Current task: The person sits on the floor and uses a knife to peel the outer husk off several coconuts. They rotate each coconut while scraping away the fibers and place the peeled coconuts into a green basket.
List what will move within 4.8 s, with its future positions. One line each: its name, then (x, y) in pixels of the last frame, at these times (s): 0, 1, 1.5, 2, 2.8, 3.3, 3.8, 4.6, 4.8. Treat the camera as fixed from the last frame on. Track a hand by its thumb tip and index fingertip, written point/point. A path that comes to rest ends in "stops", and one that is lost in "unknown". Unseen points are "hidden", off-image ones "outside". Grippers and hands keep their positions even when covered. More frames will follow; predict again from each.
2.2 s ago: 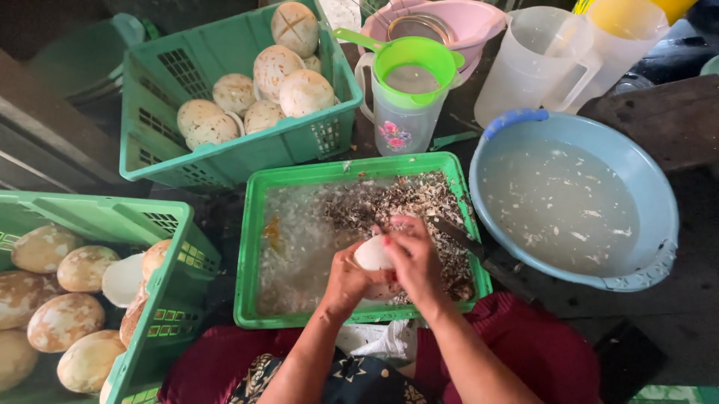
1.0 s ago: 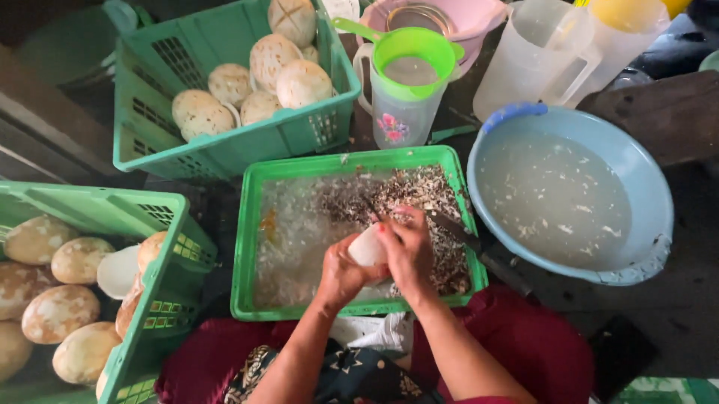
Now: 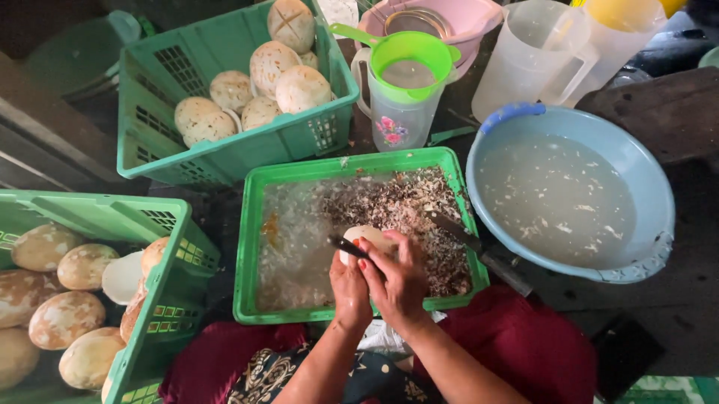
white coconut piece: (364, 244) (362, 245) (372, 252) (369, 247) (378, 238) (389, 248) (389, 251) (388, 255) (385, 255)
black-handled peeling knife: (357, 251) (359, 246) (393, 210) (398, 214) (365, 235) (406, 203) (399, 212) stops
left hand: (356, 238)/(361, 242) (348, 239)/(354, 250) (357, 239)/(362, 245) (370, 273)/(357, 242) (383, 261)/(373, 261) (406, 273)/(393, 260) (405, 273)/(388, 255) (403, 284)/(388, 256) (399, 281)/(387, 257)
right hand: (368, 253)/(367, 243) (369, 249)/(371, 248) (388, 225)/(387, 224) (401, 222)/(390, 215) (369, 243)/(368, 230) (394, 220)/(399, 219) (397, 225)/(392, 219) (388, 223)/(381, 211) (391, 218)/(384, 218)

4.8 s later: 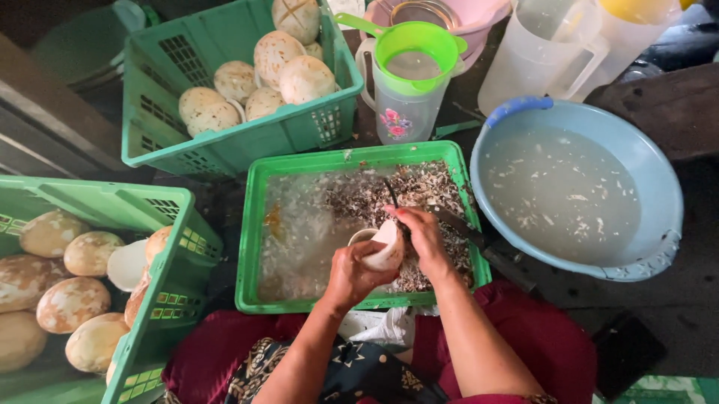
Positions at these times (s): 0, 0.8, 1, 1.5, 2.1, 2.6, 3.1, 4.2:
white coconut piece: (385, 247) (384, 242) (379, 241) (382, 246) (388, 233) (386, 245) (387, 247) (377, 237)
black-handled peeling knife: (395, 202) (388, 205) (385, 214) (386, 205) (359, 233) (387, 197) (381, 206) (387, 208)
left hand: (399, 273)/(388, 249) (399, 263)/(386, 242) (396, 262)/(386, 243) (397, 273)/(381, 238) (384, 255)/(384, 245) (397, 272)/(389, 249) (400, 275)/(393, 247) (387, 272)/(374, 248)
right hand: (392, 210)/(385, 210) (390, 224)/(389, 223) (388, 226)/(385, 227) (384, 217)/(375, 221) (376, 237)/(375, 242) (386, 213)/(390, 213) (386, 216)/(386, 216) (381, 220)/(376, 215)

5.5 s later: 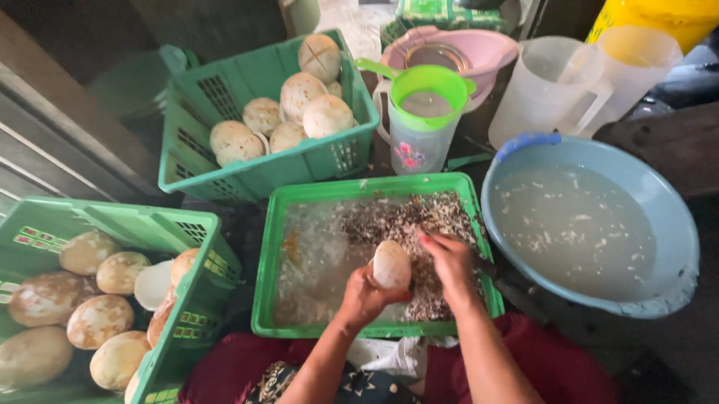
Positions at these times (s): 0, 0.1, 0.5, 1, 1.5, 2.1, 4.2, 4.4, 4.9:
white coconut piece: (391, 266) (396, 265) (528, 214) (497, 203) (465, 191) (225, 161) (233, 167) stops
black-handled peeling knife: (429, 236) (462, 237) (604, 245) (589, 243) (586, 238) hidden hidden (563, 247) (526, 220)
round brown-speckled coconut: (263, 116) (263, 116) (263, 116) (263, 116) (263, 116) (263, 116) (260, 102) (259, 76) (302, 99)
left hand: (409, 295)/(393, 278) (417, 292)/(404, 274) (531, 252)/(517, 221) (530, 250)/(527, 244) (456, 177)/(455, 181) (230, 161)/(214, 171) (267, 130)/(274, 99) (275, 107)/(259, 68) (283, 107)/(283, 104)
right hand: (417, 233)/(420, 230) (450, 223)/(450, 218) (610, 232)/(601, 220) (599, 233)/(594, 224) (606, 228)/(600, 217) unknown

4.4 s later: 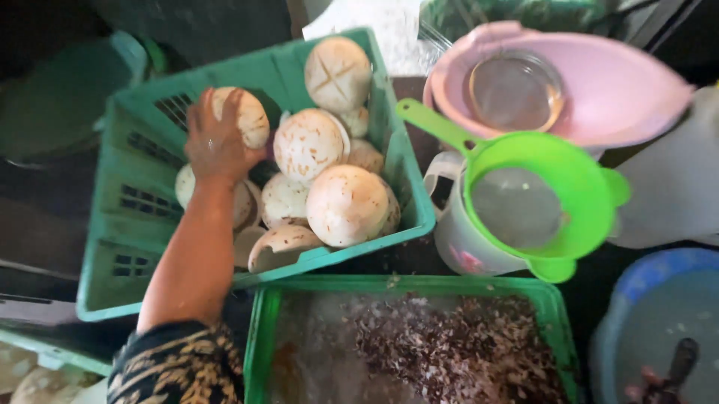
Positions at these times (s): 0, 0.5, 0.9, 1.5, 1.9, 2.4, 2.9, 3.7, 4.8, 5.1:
black-handled peeling knife: (672, 379) (654, 391) outside outside outside outside outside outside outside outside
round brown-speckled coconut: (236, 121) (297, 234) outside outside outside outside outside outside outside outside
left hand: (265, 153)/(239, 99) (264, 228)/(269, 205) outside outside/(714, 378) outside/(671, 370) outside/(682, 385) outside outside outside outside
right hand: (718, 371)/(686, 341) (657, 394)/(644, 358) outside outside outside outside outside outside outside outside

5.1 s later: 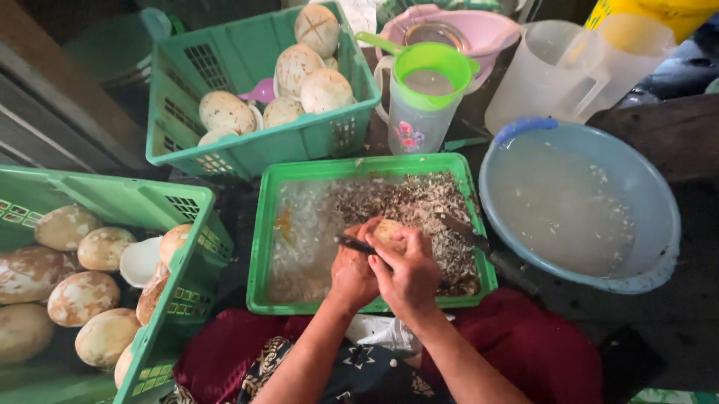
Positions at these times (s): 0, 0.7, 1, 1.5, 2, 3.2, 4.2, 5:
black-handled peeling knife: (362, 247) (420, 223) (411, 219) (410, 211) hidden hidden (425, 218) (422, 220)
left hand: (397, 278)/(379, 227) (400, 296)/(385, 222) (413, 284)/(389, 223) (404, 287)/(393, 224) (409, 280)/(393, 226) (406, 281)/(392, 223) (404, 291)/(389, 223) (411, 288)/(397, 221)
right hand: (378, 252)/(382, 252) (412, 226)/(407, 223) (406, 226)/(400, 220) (404, 226)/(403, 226) (392, 246)/(400, 236) (398, 239)/(401, 236) (425, 219)/(417, 219) (416, 220)/(410, 218)

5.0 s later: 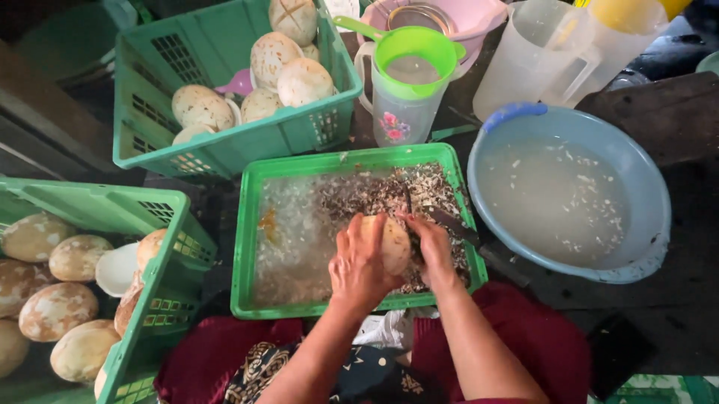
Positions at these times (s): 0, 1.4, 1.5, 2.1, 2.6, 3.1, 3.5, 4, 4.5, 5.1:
black-handled peeling knife: (410, 211) (413, 202) (413, 208) (401, 203) (407, 206) (350, 239) (406, 204) (384, 214) (394, 202) (395, 213)
left hand: (399, 283)/(382, 215) (398, 275)/(381, 215) (397, 276)/(382, 215) (398, 279)/(384, 216) (395, 276)/(378, 208) (392, 263)/(374, 212) (399, 274)/(381, 213) (399, 272)/(372, 212) (397, 277)/(378, 210) (393, 282)/(360, 212)
right hand: (403, 212)/(397, 209) (404, 216)/(401, 210) (403, 219)/(403, 215) (396, 215)/(400, 211) (403, 218)/(407, 217) (368, 240)/(370, 228) (402, 212)/(400, 213) (387, 218)/(388, 212) (396, 209)/(396, 211) (389, 230)/(384, 232)

